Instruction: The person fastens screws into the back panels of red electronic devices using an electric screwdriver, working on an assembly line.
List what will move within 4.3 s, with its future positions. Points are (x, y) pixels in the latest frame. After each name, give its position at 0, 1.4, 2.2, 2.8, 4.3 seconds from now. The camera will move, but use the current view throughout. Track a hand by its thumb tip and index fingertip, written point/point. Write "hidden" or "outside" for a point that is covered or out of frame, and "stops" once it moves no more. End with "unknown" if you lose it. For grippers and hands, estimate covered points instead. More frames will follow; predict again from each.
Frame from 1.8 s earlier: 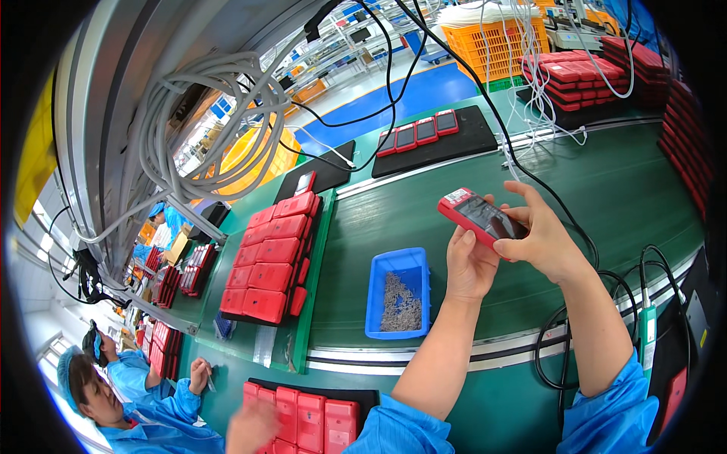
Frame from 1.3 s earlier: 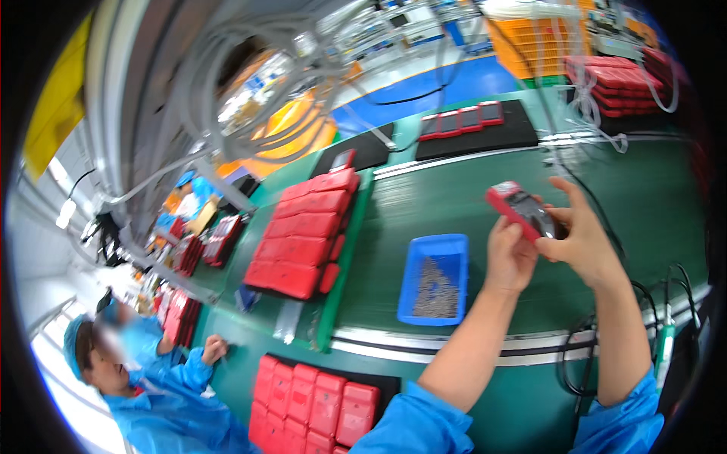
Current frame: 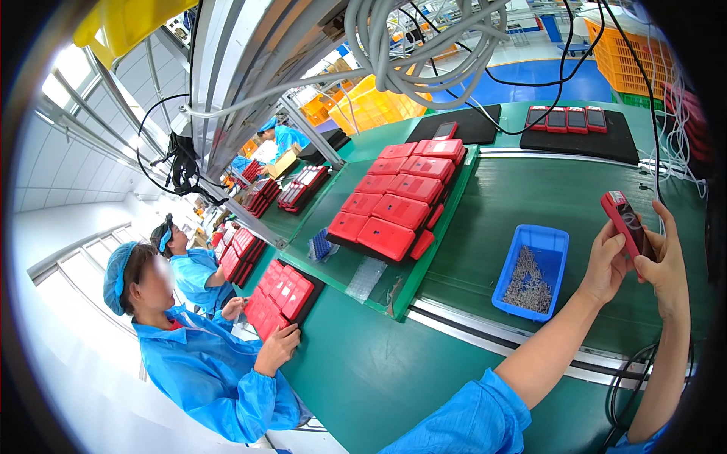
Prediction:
right hand: (635, 257)/(653, 203) (641, 262)/(655, 206) (634, 268)/(652, 210) (626, 268)/(650, 208) (641, 258)/(657, 198)

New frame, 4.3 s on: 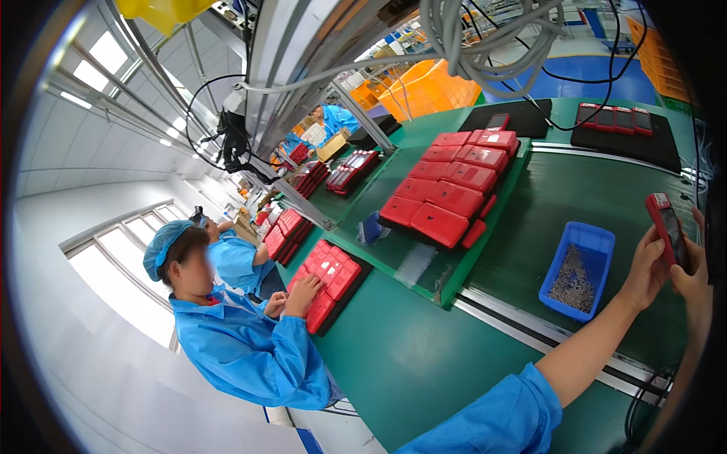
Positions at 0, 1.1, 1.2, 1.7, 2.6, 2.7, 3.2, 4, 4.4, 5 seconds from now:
left hand: (658, 239)/(671, 217) (656, 237)/(670, 218) (655, 238)/(670, 218) (655, 236)/(669, 218) (656, 238)/(669, 218) (657, 238)/(670, 218) (660, 241)/(674, 220) (643, 243)/(660, 215) (648, 238)/(668, 218) (648, 225)/(669, 215)
right hand: (673, 266)/(690, 207) (669, 265)/(686, 208) (667, 262)/(686, 209) (668, 265)/(686, 207) (670, 270)/(686, 207) (671, 270)/(687, 207) (674, 272)/(691, 209) (657, 278)/(686, 213) (656, 274)/(687, 214) (662, 264)/(687, 215)

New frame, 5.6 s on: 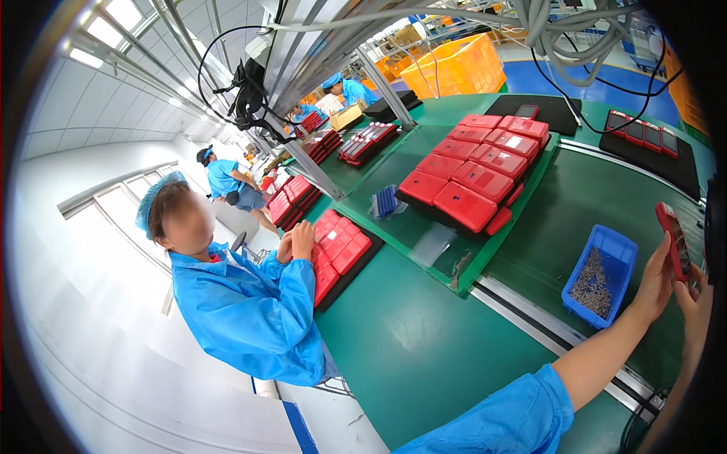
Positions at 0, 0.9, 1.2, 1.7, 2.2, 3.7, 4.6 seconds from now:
red handheld device with dark screen: (675, 242) (665, 233) (679, 170) stops
white charging cable: (710, 248) (701, 246) (690, 209) stops
left hand: (665, 237)/(682, 239) (649, 247)/(664, 246) (646, 243)/(660, 243) (658, 251)/(660, 239) outside (464, 225)/(462, 229) (454, 214)/(446, 209)
right hand: (683, 285)/(703, 248) (682, 252)/(677, 263) (682, 213)/(688, 210) (655, 285)/(668, 270) (610, 378)/(626, 357) (586, 329)/(597, 306) (633, 312)/(648, 290)

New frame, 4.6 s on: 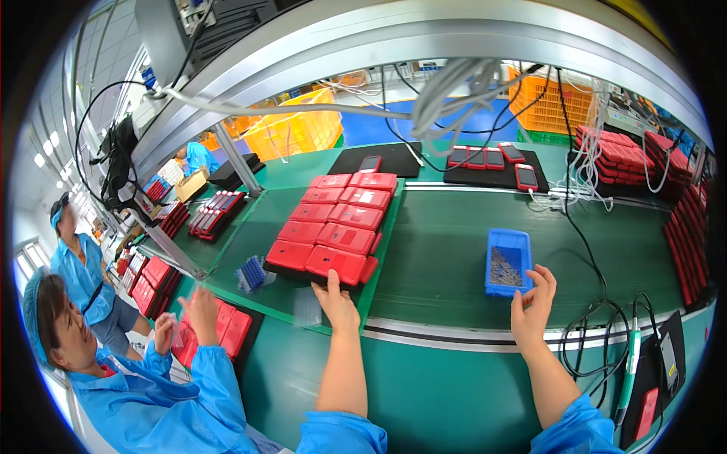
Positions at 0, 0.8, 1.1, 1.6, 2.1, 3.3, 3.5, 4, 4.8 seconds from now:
black foam tray of ten red devices: (336, 224) (335, 222) (334, 225) (337, 236) (339, 236) (519, 403) (495, 431) (489, 433) (499, 427)
left hand: (334, 272)/(321, 268) (335, 271)/(324, 266) (336, 274)/(327, 267) (310, 278)/(312, 274) (312, 278)/(309, 269) (383, 411)/(397, 375) (384, 445)/(389, 414) outside/(403, 446) outside/(411, 446)
right hand: (518, 295)/(525, 276) (379, 210)/(379, 217) (382, 207)/(386, 209) (384, 223)/(385, 224) (415, 174)/(411, 184) outside/(586, 418) outside/(565, 436) outside/(580, 428) (567, 419)/(600, 380)

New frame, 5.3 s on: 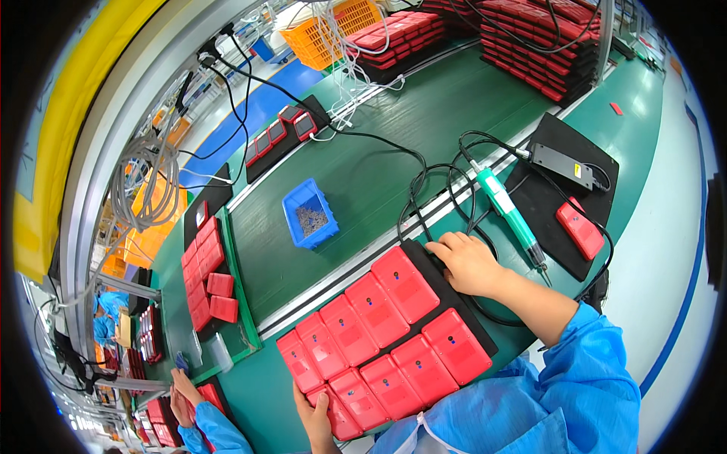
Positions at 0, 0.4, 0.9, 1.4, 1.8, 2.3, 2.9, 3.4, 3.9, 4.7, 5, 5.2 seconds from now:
black foam tray of ten red devices: (381, 346) (377, 349) (376, 350) (361, 359) stops
green electric screwdriver: (508, 212) (508, 212) (502, 196) (505, 205) (457, 209) (456, 206) (459, 211) (490, 210) (517, 267) (510, 348) (510, 343) (515, 343)
black power cord: (445, 204) (443, 190) (428, 199) stops
handful of small screws: hidden hidden hidden hidden hidden hidden (310, 205) (309, 248) (340, 288) (405, 364) (406, 366) (412, 367)
left hand: (326, 394)/(299, 375) (324, 395)/(296, 375) (329, 390)/(301, 370) (296, 333)/(276, 319) (330, 224)/(324, 212) (327, 212)/(327, 210) (301, 196)/(304, 196) (302, 232)/(306, 234) (400, 350)/(406, 344) (414, 363)/(414, 355) (418, 365)/(418, 357) (423, 368)/(424, 360)
right hand: (448, 263)/(435, 246) (456, 215)/(462, 204) (507, 216)/(518, 193) (527, 202)/(491, 189) (476, 216)/(436, 192) (469, 213)/(440, 193) (471, 209)/(440, 195) (506, 204)/(464, 189) (527, 264)/(495, 210) (488, 382)/(500, 312) (489, 380)/(497, 309) (486, 382)/(493, 311)

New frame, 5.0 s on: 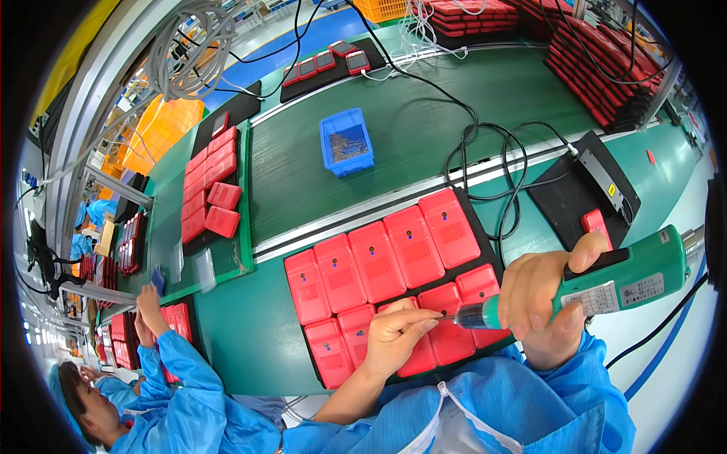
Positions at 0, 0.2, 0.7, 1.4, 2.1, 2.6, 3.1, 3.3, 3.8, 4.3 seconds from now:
green electric screwdriver: (585, 291) (591, 290) (570, 208) (538, 199) (522, 190) (566, 215) (554, 309) (554, 316) (542, 247) (498, 229)
handful of small screws: (423, 320) (427, 323) hidden hidden hidden (407, 304) (407, 308) (408, 307) (403, 317) (392, 320)
left hand: (434, 322)/(438, 312) (438, 327)/(442, 318) (390, 293)/(397, 284) (385, 298)/(397, 302) (388, 294)/(403, 292) (399, 279)/(416, 284) (398, 279)/(415, 289) (401, 282)/(416, 293) (396, 294)/(416, 289) (380, 303)/(395, 300)
right hand: (577, 318)/(579, 254) (571, 321)/(576, 255) (513, 213)/(532, 176) (473, 213)/(487, 179) (466, 202)/(476, 194) (513, 214)/(538, 187) (495, 318)/(531, 278) (497, 324)/(533, 284) (471, 248)/(497, 216) (434, 243)/(446, 213)

